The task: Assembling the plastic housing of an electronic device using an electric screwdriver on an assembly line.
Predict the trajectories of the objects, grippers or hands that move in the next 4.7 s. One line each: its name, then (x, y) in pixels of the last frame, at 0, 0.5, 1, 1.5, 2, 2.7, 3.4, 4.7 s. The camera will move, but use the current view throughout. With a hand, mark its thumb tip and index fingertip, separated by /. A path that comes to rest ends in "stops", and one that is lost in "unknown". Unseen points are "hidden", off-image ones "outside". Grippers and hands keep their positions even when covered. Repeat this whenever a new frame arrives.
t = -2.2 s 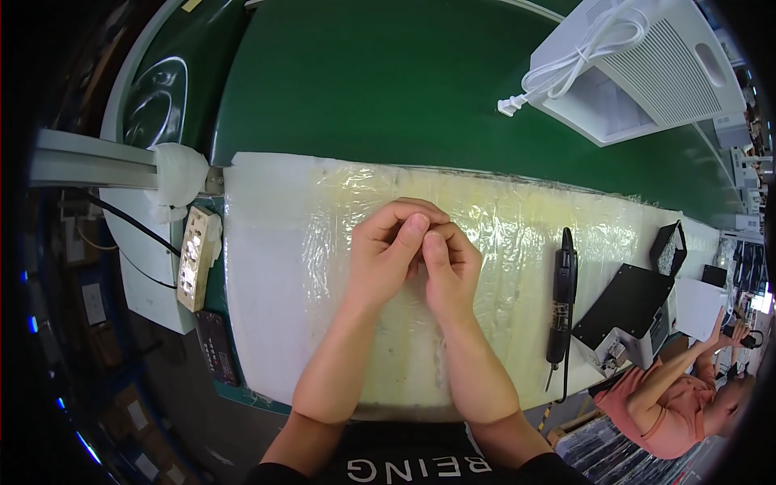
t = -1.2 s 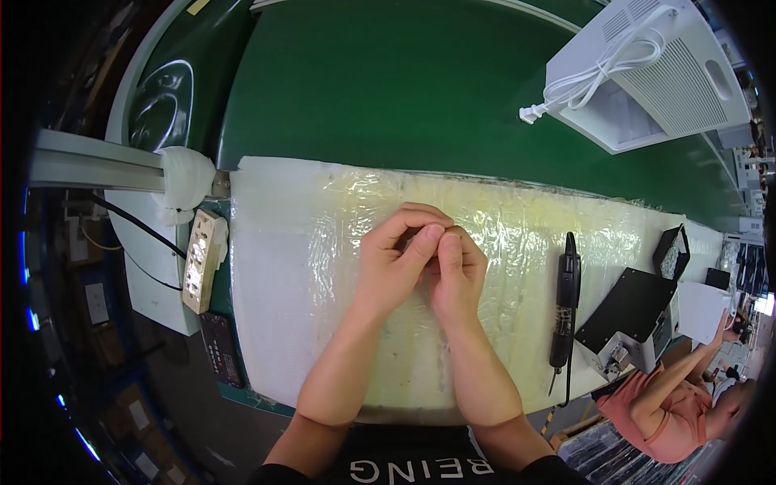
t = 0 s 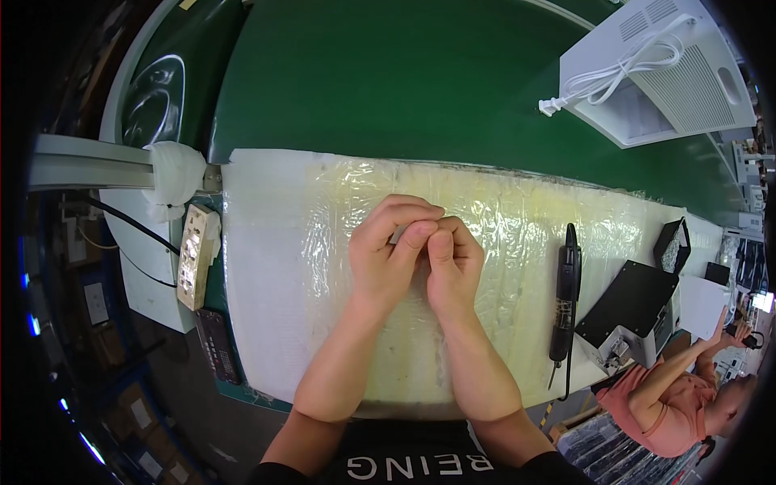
left hand: (425, 218)/(429, 217) (437, 233)/(434, 228) (437, 232)/(434, 227) (332, 201)/(409, 188) (303, 194)/(376, 138) (291, 206)/(370, 139) (289, 204)/(358, 138) unknown
right hand: (441, 234)/(423, 240) (439, 248)/(422, 237) (439, 245)/(422, 235) (494, 210)/(464, 236) (483, 207)/(470, 227) (505, 210)/(486, 189) (486, 226)/(450, 211) (483, 324)/(430, 274)

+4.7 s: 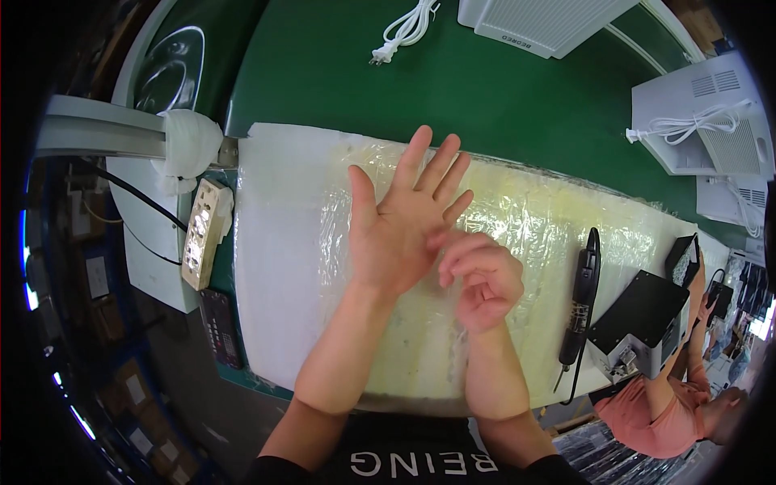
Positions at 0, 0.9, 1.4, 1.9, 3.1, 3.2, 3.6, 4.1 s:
right hand: (512, 323)/(457, 267) (505, 309)/(452, 261) (495, 315)/(450, 261) (492, 295)/(447, 264) (495, 289)/(452, 255) (496, 289)/(453, 254) (507, 298)/(461, 252) (503, 285)/(457, 254)

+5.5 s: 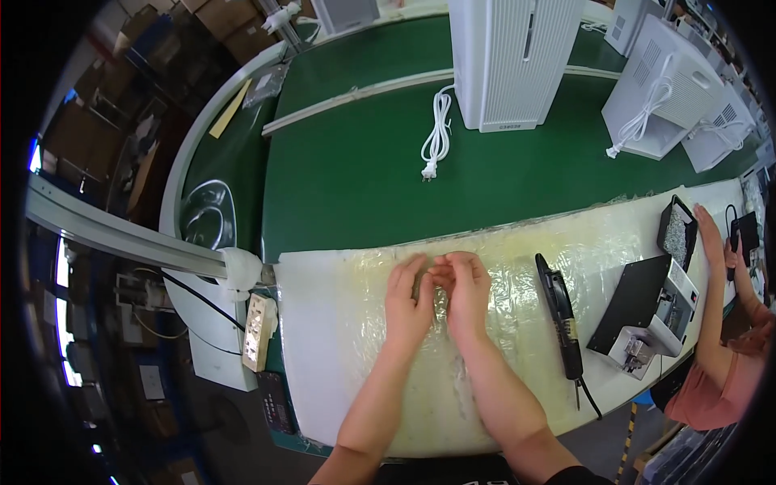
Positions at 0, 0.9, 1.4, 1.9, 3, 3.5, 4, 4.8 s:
black electric screwdriver: (561, 315) (561, 315) (561, 315) (561, 315) (588, 293) (682, 414) (687, 406) hidden
white plastic device housing with cord: (346, 15) (345, 62) (350, 79) (327, 253) (370, 426) (399, 429) (403, 426) (385, 419)
left hand: (430, 278)/(423, 258) (334, 11)/outside (354, 78)/(326, 45) (151, 271)/(197, 273) (432, 404)/(415, 340) (450, 410)/(452, 339) (451, 413)/(458, 338) (460, 407)/(463, 334)
right hand: (457, 255)/(447, 258) (425, 262)/(423, 266) (434, 256)/(430, 258) (513, 232)/(506, 228) (568, 309)/(598, 287) (713, 396)/(720, 370) (706, 394)/(731, 375) unknown

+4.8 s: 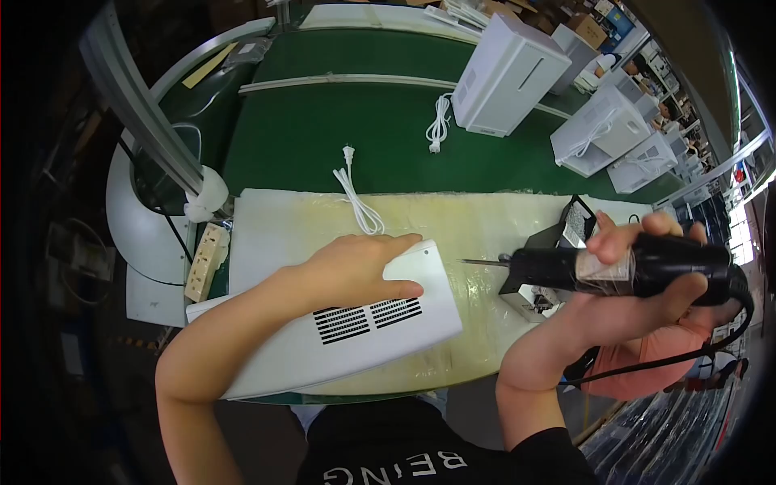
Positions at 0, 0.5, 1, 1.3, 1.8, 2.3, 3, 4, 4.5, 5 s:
black electric screwdriver: (612, 269) (553, 222) (546, 187) (627, 296) (606, 325) (598, 328) (388, 312) (310, 301) (648, 341) (612, 305)
white plastic device housing with cord: (339, 325) (333, 324) (337, 324) (342, 317) (321, 320) (347, 336) (319, 351) (319, 353) (350, 327) (298, 320)
left hand: (413, 291)/(412, 239) (417, 291)/(412, 240) (416, 290)/(411, 242) (298, 308)/(310, 261) (177, 296)/(189, 294) (238, 360)/(237, 329) (245, 359)/(245, 335) (241, 358)/(243, 333) (227, 337)/(234, 338) (157, 253)/(163, 252)
right hand: (711, 264)/(679, 202) (627, 221)/(606, 138) (572, 181)/(570, 115) (663, 292)/(667, 265) (631, 324)/(639, 305) (648, 319)/(648, 286) outside/(516, 84) (211, 413)/(331, 124) (711, 388)/(720, 299) (633, 302)/(642, 287)

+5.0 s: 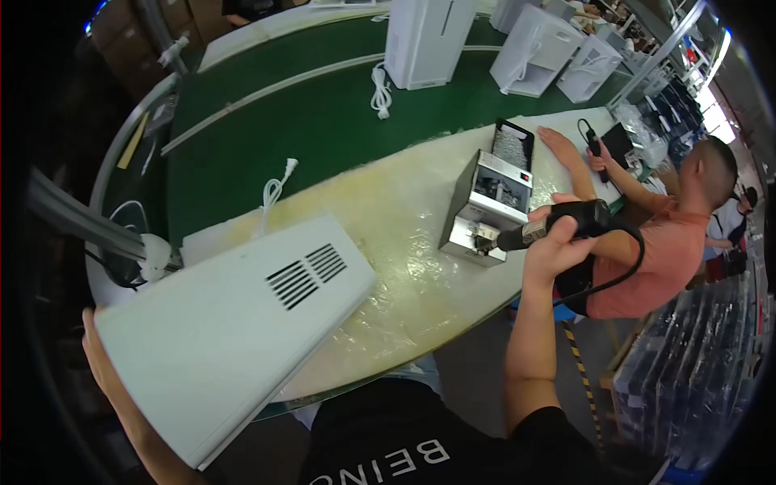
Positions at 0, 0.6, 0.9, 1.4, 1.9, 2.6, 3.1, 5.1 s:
black electric screwdriver: (552, 226) (692, 106) outside outside outside (534, 225) outside (544, 235)
white plastic device housing with cord: (230, 333) (299, 243) (305, 244) (302, 243) (301, 250) (299, 233) (291, 246) (298, 251)
left hand: (113, 311)/(121, 311) (341, 194)/(322, 137) (349, 199)/(330, 144) (352, 189)/(323, 151) (351, 191)/(322, 152) (194, 236)/(197, 182) (214, 247)/(210, 190) (181, 218)/(208, 248)

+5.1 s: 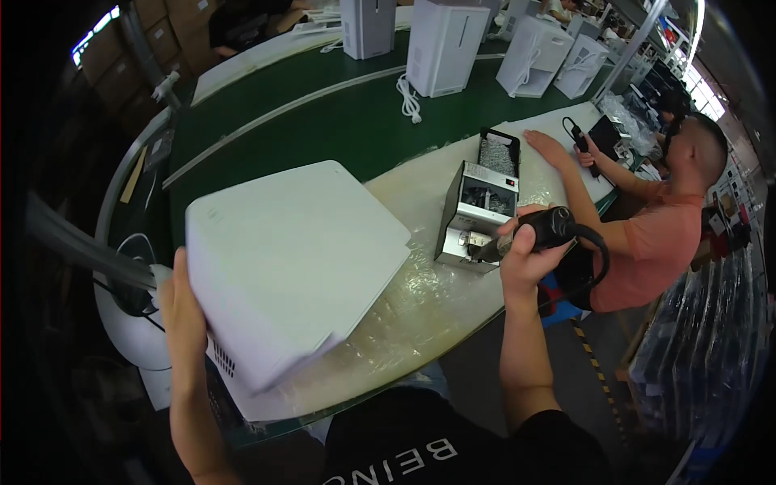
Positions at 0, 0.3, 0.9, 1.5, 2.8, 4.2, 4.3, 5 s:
black electric screwdriver: (527, 234) (565, 244) (272, 127) (253, 130) (533, 224) (147, 247) (147, 245) (390, 229)
white plastic device housing with cord: (293, 273) (305, 256) (315, 268) (310, 276) (322, 258) (303, 305) (303, 304) (324, 264)
left hand: (181, 251)/(210, 277) (277, 224)/(274, 208) (295, 260)/(287, 238) (297, 263)/(291, 241) (250, 328)/(229, 308) (272, 314)/(257, 297) (272, 315)/(257, 297) (267, 320)/(250, 300)
right hand: (526, 224)/(549, 207) (625, 222)/(607, 164) (260, 81)/(289, 47) (230, 95)/(255, 67) (545, 203)/(565, 186) (110, 268)/(151, 168) (111, 267)/(151, 169) (437, 254)/(448, 72)

